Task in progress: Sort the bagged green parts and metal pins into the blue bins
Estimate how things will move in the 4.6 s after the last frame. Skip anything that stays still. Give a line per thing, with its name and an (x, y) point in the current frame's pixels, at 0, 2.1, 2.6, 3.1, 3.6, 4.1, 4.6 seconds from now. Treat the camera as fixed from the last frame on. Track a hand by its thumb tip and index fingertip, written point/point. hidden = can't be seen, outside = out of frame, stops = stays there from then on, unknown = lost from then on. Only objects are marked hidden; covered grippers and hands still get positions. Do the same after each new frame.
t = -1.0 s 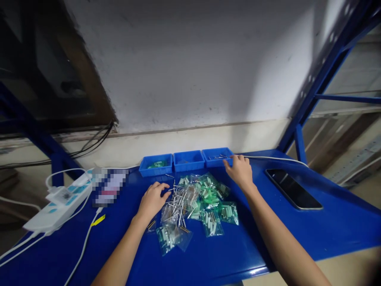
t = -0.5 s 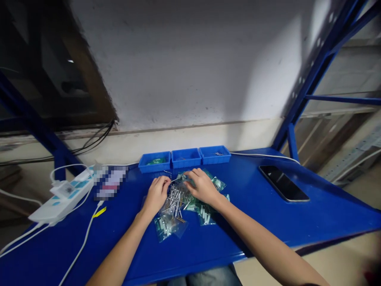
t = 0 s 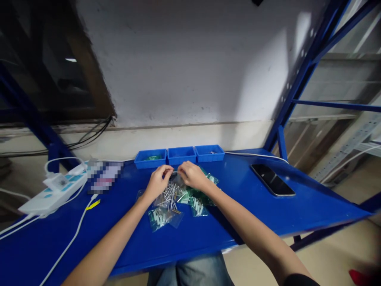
thin metal pin: (176, 171) hidden hidden (179, 170) (182, 174) (182, 173) (217, 140)
left hand: (171, 171)/(172, 171) (175, 170)/(175, 177) (174, 170)/(175, 176) (173, 169)/(175, 174) (178, 172)/(179, 176) (177, 172)/(178, 177) (157, 170)/(161, 168)

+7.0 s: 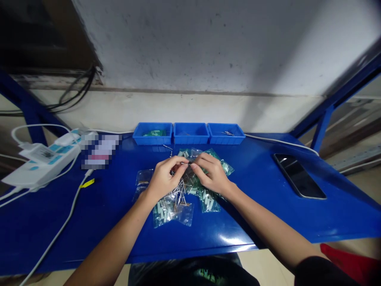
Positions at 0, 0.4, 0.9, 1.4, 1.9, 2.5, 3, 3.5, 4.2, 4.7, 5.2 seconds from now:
thin metal pin: (190, 163) (185, 163) (234, 136) hidden hidden hidden hidden hidden hidden hidden hidden
thin metal pin: (168, 148) (168, 148) (168, 148) (166, 155) (170, 154) (194, 160) (193, 158) (192, 159) (191, 160) (190, 156) (188, 177)
left hand: (185, 165)/(188, 163) (181, 160)/(180, 170) (164, 149)/(169, 145) (159, 155)/(161, 157) (162, 157)/(169, 153) (186, 161)/(189, 162) (186, 161)/(189, 158) (183, 159)/(184, 165) (183, 162)/(184, 167) (185, 162)/(186, 167) (182, 186)/(186, 191)
right hand: (193, 166)/(194, 173) (188, 170)/(187, 167) (231, 137)/(238, 131) (205, 154)/(204, 150) (196, 163)/(194, 160) (196, 164)/(194, 159) (198, 163)/(197, 164) (196, 165)/(196, 161) (196, 165)/(195, 167) (196, 162)/(194, 163) (195, 185)/(194, 189)

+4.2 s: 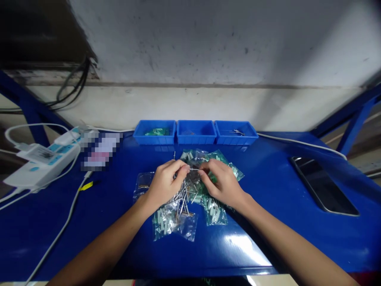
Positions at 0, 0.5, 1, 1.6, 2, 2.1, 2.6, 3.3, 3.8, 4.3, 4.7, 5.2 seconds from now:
thin metal pin: (194, 169) (193, 165) (190, 193) (179, 186) (185, 201) (195, 198) hidden hidden hidden hidden hidden hidden
small clear bag of copper pins: hidden hidden hidden hidden hidden hidden hidden (206, 87) (195, 91) (158, 81) (201, 110) (201, 110)
left hand: (186, 166)/(187, 172) (188, 166)/(189, 171) (184, 197)/(188, 202) (166, 193)/(169, 192) (178, 203)/(183, 201) (182, 201)/(187, 203) (198, 164)/(203, 163) (200, 109)/(211, 107) (186, 101)/(190, 100) (150, 98)/(145, 98) (199, 141)/(204, 135) (200, 153)/(200, 153)
right hand: (200, 170)/(200, 172) (201, 167)/(198, 168) (199, 196)/(198, 201) (187, 194)/(195, 213) (193, 201)/(204, 222) (199, 200)/(208, 221) (239, 137)/(239, 155) (206, 83)/(200, 94) (202, 106)/(194, 105) (243, 81)/(238, 79) (252, 73)/(244, 75) (241, 79)/(232, 87)

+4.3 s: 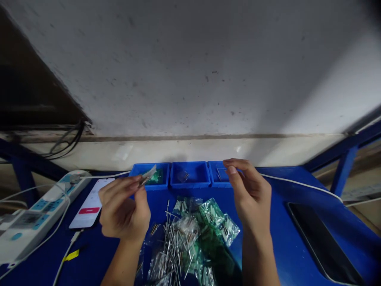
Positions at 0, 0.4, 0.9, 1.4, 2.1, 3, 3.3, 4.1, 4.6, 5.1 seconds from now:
small clear bag of copper pins: (148, 176) (193, 176) (193, 176) hidden hidden hidden hidden hidden hidden hidden
small clear bag of copper pins: hidden hidden (195, 205) (202, 192) (190, 183) (182, 178) (177, 176) (175, 168) (194, 185) (190, 175)
left hand: (141, 183)/(135, 189) (193, 203)/(198, 192) (195, 205)/(196, 203) (186, 195)/(194, 199) (182, 189)/(184, 185) (164, 184)/(173, 183) (165, 180)/(165, 180) (163, 190)/(173, 194) (186, 208)/(189, 200) (186, 209)/(190, 202)
right hand: (230, 169)/(225, 166) (237, 171)/(230, 169) (227, 169)/(220, 170) (202, 180)/(196, 175) (192, 184)/(192, 181) (185, 183)/(190, 166) (187, 185)/(185, 184) (181, 189)/(179, 191) (201, 224)/(195, 222) (218, 209)/(223, 226)

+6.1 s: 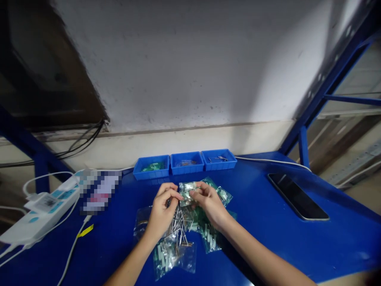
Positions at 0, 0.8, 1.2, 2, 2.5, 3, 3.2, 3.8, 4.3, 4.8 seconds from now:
bag of green parts: (188, 193) (189, 195) (186, 192) (181, 190) (180, 194) (184, 191) (211, 149) (205, 134) (150, 169) (150, 169)
small clear bag of copper pins: (143, 217) (143, 217) (143, 217) (143, 217) (143, 217) (143, 217) (143, 217) (143, 213) (154, 189) (174, 191)
left hand: (177, 196)/(182, 202) (187, 205)/(190, 206) (179, 192)/(181, 194) (177, 194)/(181, 189) (173, 189)/(181, 195) (176, 194)/(179, 189) (147, 185)/(152, 182) (144, 208)/(146, 203) (152, 191)/(153, 192) (174, 200)/(177, 198)
right hand: (189, 191)/(191, 189) (191, 189)/(194, 199) (194, 208)/(183, 198) (191, 200)/(185, 191) (192, 203)/(179, 197) (191, 190)/(192, 188) (213, 153)/(221, 151) (209, 141)/(210, 138) (175, 185)/(174, 186) (183, 191)/(182, 189)

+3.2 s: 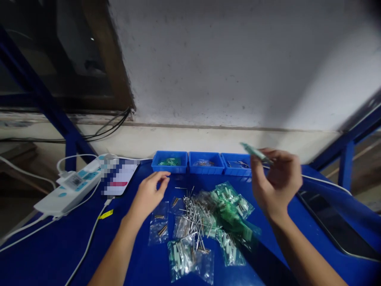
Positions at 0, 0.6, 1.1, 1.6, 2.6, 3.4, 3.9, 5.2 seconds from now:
bag of green parts: (255, 153) (249, 136) (171, 163) stops
small clear bag of copper pins: (160, 213) (161, 206) (176, 185) (199, 192) (196, 198) (193, 200) (198, 199) (197, 196)
left hand: (168, 179)/(172, 176) (160, 200)/(163, 196) (173, 186)/(173, 188) (197, 201)/(199, 199) (191, 193)/(198, 201) (187, 191)/(198, 202) (191, 202)/(194, 198) (190, 194)/(192, 193)
right hand: (253, 159)/(264, 157) (248, 144)/(254, 141) (199, 185)/(195, 184) (207, 193)/(205, 191) (205, 207)/(198, 203) (206, 207)/(197, 200) (202, 200)/(201, 205) (203, 195)/(204, 190)

